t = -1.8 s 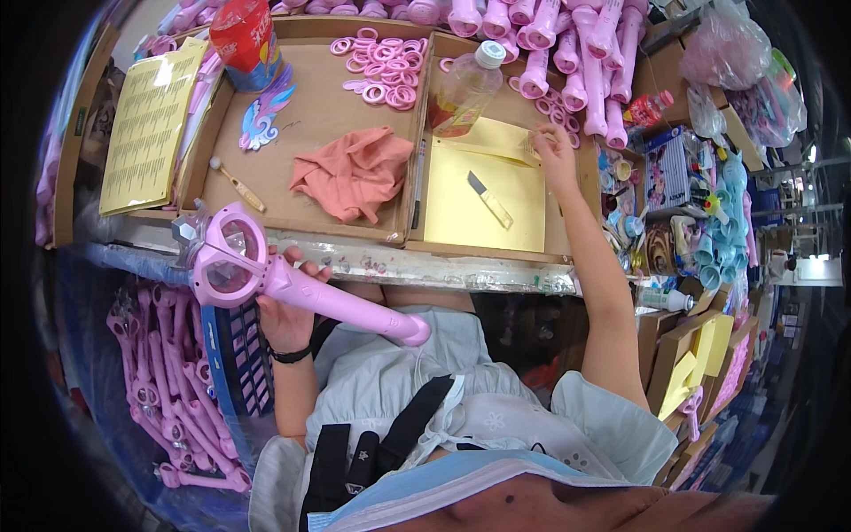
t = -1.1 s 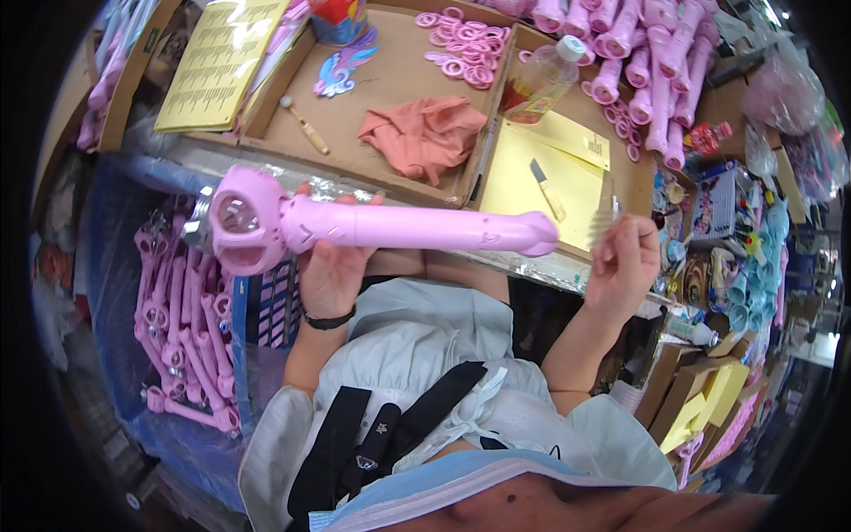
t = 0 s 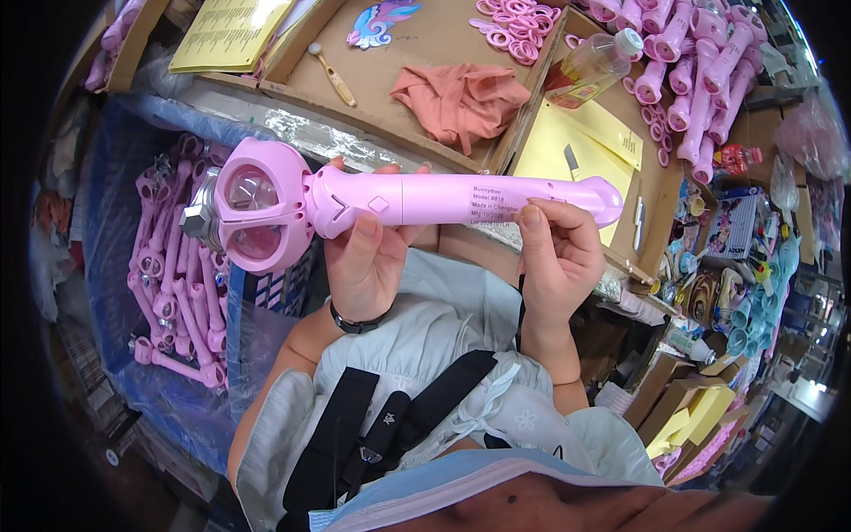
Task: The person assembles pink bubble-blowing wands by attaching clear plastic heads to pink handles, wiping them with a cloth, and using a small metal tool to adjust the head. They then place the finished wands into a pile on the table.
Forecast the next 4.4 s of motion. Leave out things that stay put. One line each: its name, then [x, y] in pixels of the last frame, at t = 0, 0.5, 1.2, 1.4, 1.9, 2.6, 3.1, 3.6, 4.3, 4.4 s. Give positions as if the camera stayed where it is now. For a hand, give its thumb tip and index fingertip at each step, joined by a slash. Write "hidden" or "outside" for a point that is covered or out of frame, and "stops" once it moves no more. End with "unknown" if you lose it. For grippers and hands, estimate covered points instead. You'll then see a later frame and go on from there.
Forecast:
right hand: [522, 217]/[531, 204] [520, 213]/[529, 200] [518, 209]/[524, 198] [518, 209]/[524, 198] [518, 206]/[524, 195] [514, 203]/[521, 196] [505, 200]/[514, 193] [511, 205]/[518, 200] stops

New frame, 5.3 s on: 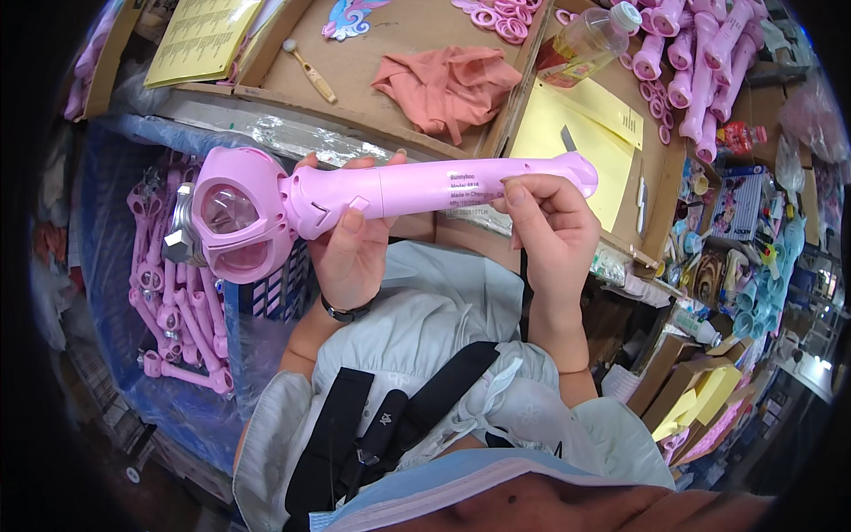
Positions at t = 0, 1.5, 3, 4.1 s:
pink bubble wand with silver crown: [380, 190] [466, 45] [387, 81] outside
clear printed label sticker: [472, 192] hidden [424, 184] hidden
left hand: [354, 212]/[310, 149] [473, 110]/[392, 34] [353, 86]/[429, 68] [385, 245]/[378, 226]
right hand: [512, 190]/[509, 183] [442, 203]/[486, 161] [409, 259]/[421, 206] outside

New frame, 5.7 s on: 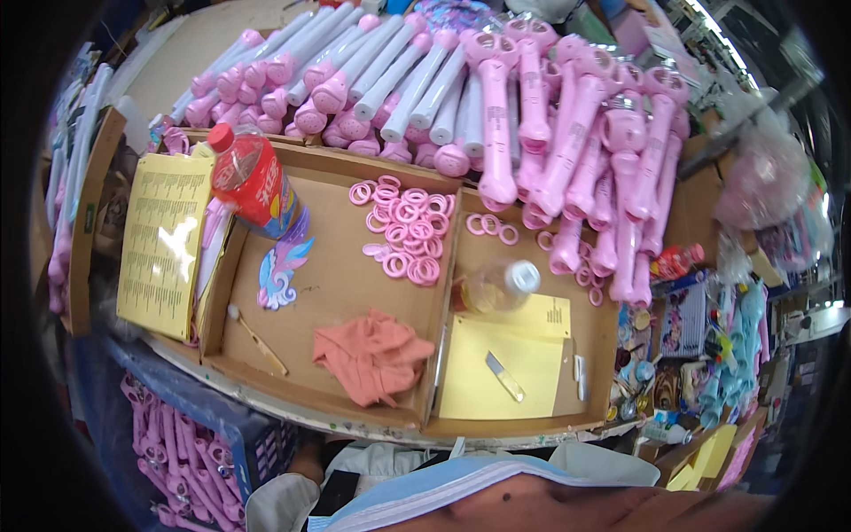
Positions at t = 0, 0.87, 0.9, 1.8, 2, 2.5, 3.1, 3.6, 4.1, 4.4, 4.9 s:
pink bubble wand with silver crown: hidden hidden hidden hidden [236, 477] [179, 488] hidden [289, 390] [336, 411] [351, 414] [333, 438]
left hand: [310, 415]/[311, 419] [336, 492]/[335, 474] [346, 520]/[347, 498] [216, 443]/[227, 440] [212, 447]/[202, 446] unknown
right hand: [516, 430]/[518, 429] [521, 381]/[525, 372] [518, 378]/[522, 368] [483, 442]/[487, 434] [447, 445]/[455, 435] [303, 468]/[288, 449] [279, 493]/[241, 476] [362, 459]/[374, 434] [377, 482]/[377, 456] [387, 486]/[387, 462] [392, 502]/[379, 475]

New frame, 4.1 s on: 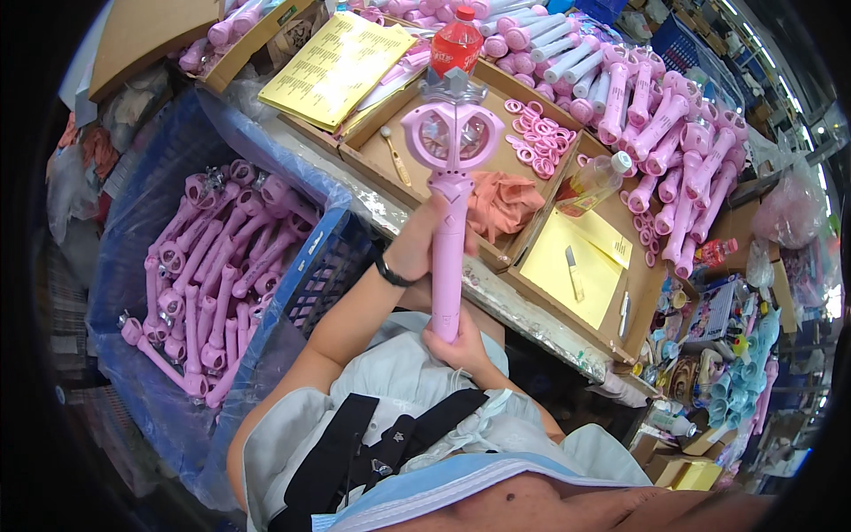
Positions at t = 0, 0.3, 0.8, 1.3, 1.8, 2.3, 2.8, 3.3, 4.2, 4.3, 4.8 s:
pink bubble wand with silver crown: [449, 219] [454, 236] [440, 234] [456, 260] [466, 254] [458, 252] [464, 249] [385, 236] [413, 244] [407, 241] [405, 246]
salmon-colored cloth: [503, 203] [503, 203] [503, 203] [503, 203] [503, 203] [503, 203] [503, 203] [491, 196] [425, 160] [440, 159] [484, 137]
left hand: [436, 192]/[477, 198] [461, 236]/[470, 220] [400, 178]/[449, 166] [446, 190]/[425, 156] [421, 191]/[422, 154] [449, 197]/[416, 165] [450, 224]/[399, 157] [354, 191]/[413, 195] [407, 205]/[436, 197] [395, 202]/[422, 189] [397, 195]/[427, 205]
right hand: [422, 336]/[434, 312] [425, 348]/[436, 326] [426, 360]/[427, 329] [445, 355]/[446, 322] [477, 360]/[447, 328] [456, 332]/[482, 301] [454, 330]/[478, 301] [490, 239]/[494, 226] [441, 165]/[448, 147] [455, 172]/[459, 152] [450, 187]/[462, 174]

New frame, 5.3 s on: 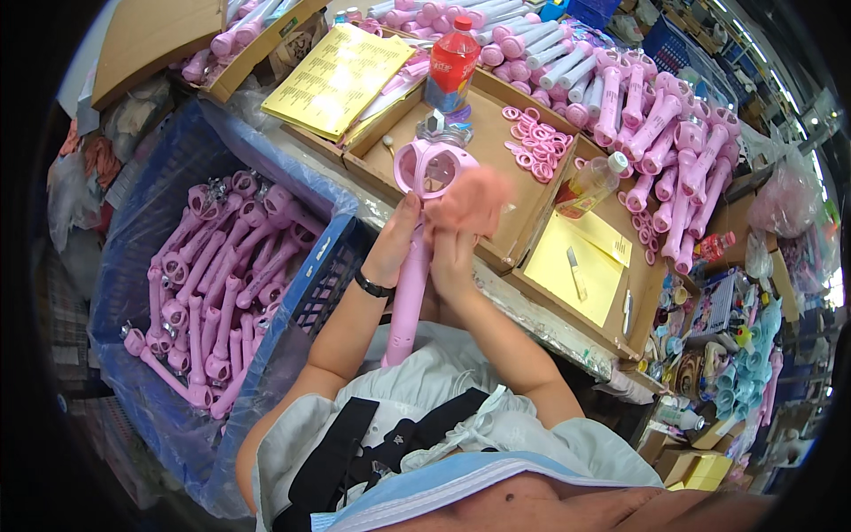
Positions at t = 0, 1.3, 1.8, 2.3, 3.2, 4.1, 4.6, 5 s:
pink bubble wand with silver crown: [418, 247] [400, 203] [400, 187] [395, 196] [438, 283] [446, 294] [446, 297] [475, 270]
salmon-colored cloth: [469, 203] [444, 314] [426, 291] [485, 311] [517, 224] [532, 277] [532, 273] [545, 265]
left hand: [408, 191]/[438, 192] [343, 150]/[413, 137] [369, 132]/[396, 126] [344, 120]/[405, 120] [468, 252]/[456, 209] [451, 268]/[472, 237] [462, 277]/[461, 210] [483, 309]/[461, 212]
right hand: [447, 215]/[439, 209] [448, 300]/[428, 290] [419, 300]/[411, 268] [477, 308]/[475, 290] [512, 200]/[502, 174] [476, 248]/[536, 227] [547, 245]/[531, 215] [537, 246]/[524, 216]

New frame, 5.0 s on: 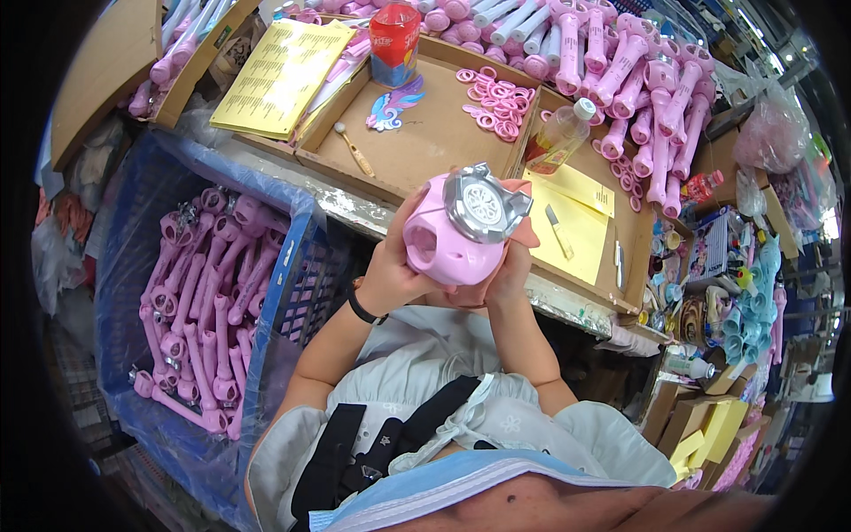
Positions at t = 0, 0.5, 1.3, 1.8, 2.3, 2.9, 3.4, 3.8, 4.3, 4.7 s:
pink bubble wand with silver crown: [443, 249] [429, 246] [413, 254] [333, 183] [331, 186] [300, 191] [324, 184] [378, 199] [423, 210] [424, 227]
salmon-colored cloth: [516, 233] [523, 237] [489, 235] [442, 275] [455, 297] [497, 105] [413, 146] stops
left hand: [459, 287]/[418, 189] [444, 264]/[397, 204] [450, 277]/[410, 192] [292, 120]/[308, 113] [241, 155]/[307, 112] [223, 146]/[264, 131] [270, 138]/[291, 132] [315, 159]/[382, 146] [399, 189]/[442, 189] [434, 225]/[433, 229]
right hand: [506, 212]/[488, 182] [517, 228]/[499, 178] [462, 207]/[486, 166] [405, 278]/[405, 248] [434, 279]/[405, 294] [459, 101]/[463, 85] [417, 303]/[422, 247] [463, 308]/[414, 301] [429, 341]/[421, 305] [580, 227]/[579, 216]

